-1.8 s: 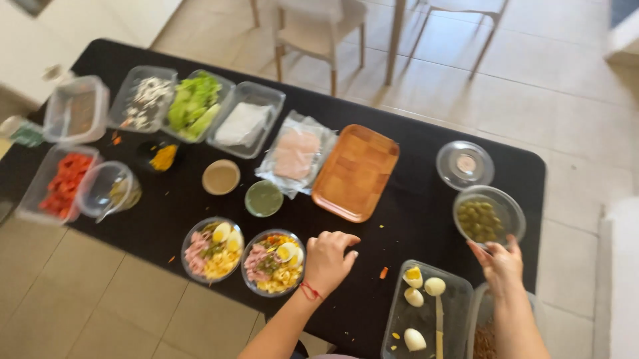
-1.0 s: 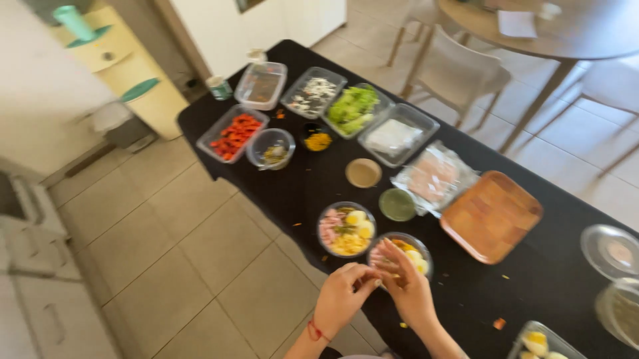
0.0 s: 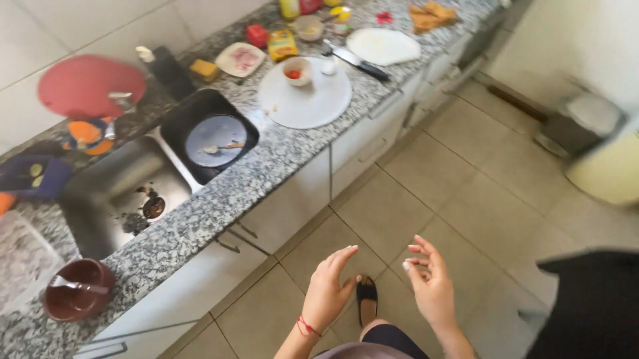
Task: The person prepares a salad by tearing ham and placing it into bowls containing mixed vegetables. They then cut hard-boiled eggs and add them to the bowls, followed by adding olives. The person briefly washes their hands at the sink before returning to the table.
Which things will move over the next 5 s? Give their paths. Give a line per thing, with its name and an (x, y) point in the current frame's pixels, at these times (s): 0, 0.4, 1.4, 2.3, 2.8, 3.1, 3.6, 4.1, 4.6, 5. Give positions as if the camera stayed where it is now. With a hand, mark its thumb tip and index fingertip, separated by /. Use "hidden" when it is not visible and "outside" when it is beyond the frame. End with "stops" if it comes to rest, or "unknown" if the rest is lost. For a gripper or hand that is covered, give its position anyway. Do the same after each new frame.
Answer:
chrome faucet handle: (121, 98) (121, 98) (106, 95) (119, 96) (119, 96) (119, 96) (121, 100) stops
left hand: (355, 278)/(356, 249) (277, 221)/(274, 212) (122, 176)/(130, 175) (138, 161)/(147, 159) (124, 165)/(130, 156) (120, 147)/(126, 148) (114, 154)/(116, 154) (145, 182)/(135, 166) (161, 189)/(165, 168) (228, 166)/(224, 142)
right hand: (408, 265)/(417, 240) (304, 173)/(295, 164) (128, 98)/(101, 90) (138, 155)/(134, 157) (118, 142)/(121, 145) (113, 137)/(113, 140) (129, 102)/(114, 89) (182, 152)/(170, 153) (210, 152)/(198, 151) (260, 137)/(247, 128)

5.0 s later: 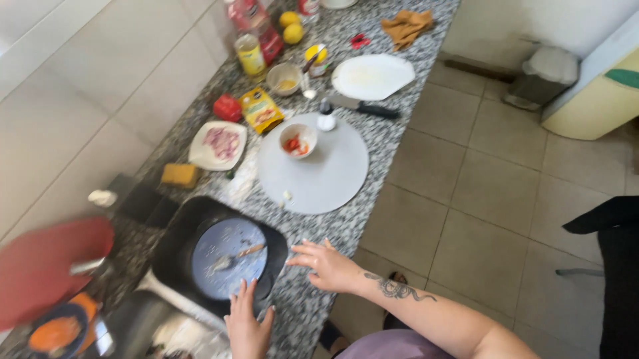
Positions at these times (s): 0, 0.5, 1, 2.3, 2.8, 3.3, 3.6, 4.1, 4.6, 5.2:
orange cloth: (406, 27) (406, 27) (406, 27) (397, 18) hidden hidden hidden hidden hidden hidden
left hand: (272, 309)/(254, 280) (405, 185)/(408, 174) (434, 47)/(433, 47) (418, 5)/outside unknown
right hand: (309, 272)/(287, 265) (448, 149)/(436, 144) (475, 59)/(467, 56) outside (609, 8)/(601, 14) outside outside outside outside outside

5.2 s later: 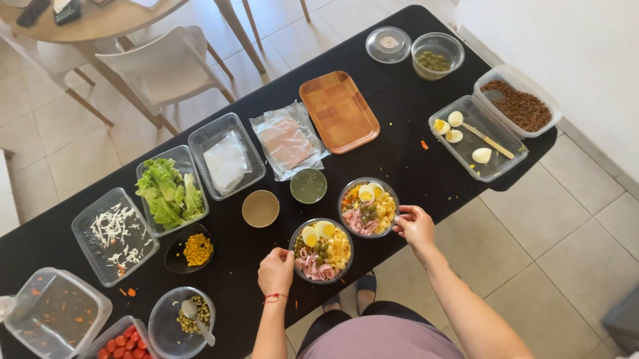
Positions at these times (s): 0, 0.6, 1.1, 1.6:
left hand: (289, 255)/(291, 257) (282, 297)/(266, 276) unknown
right hand: (398, 220)/(399, 211) (375, 268)/(359, 245) (417, 288)/(413, 277) (413, 283)/(402, 282)

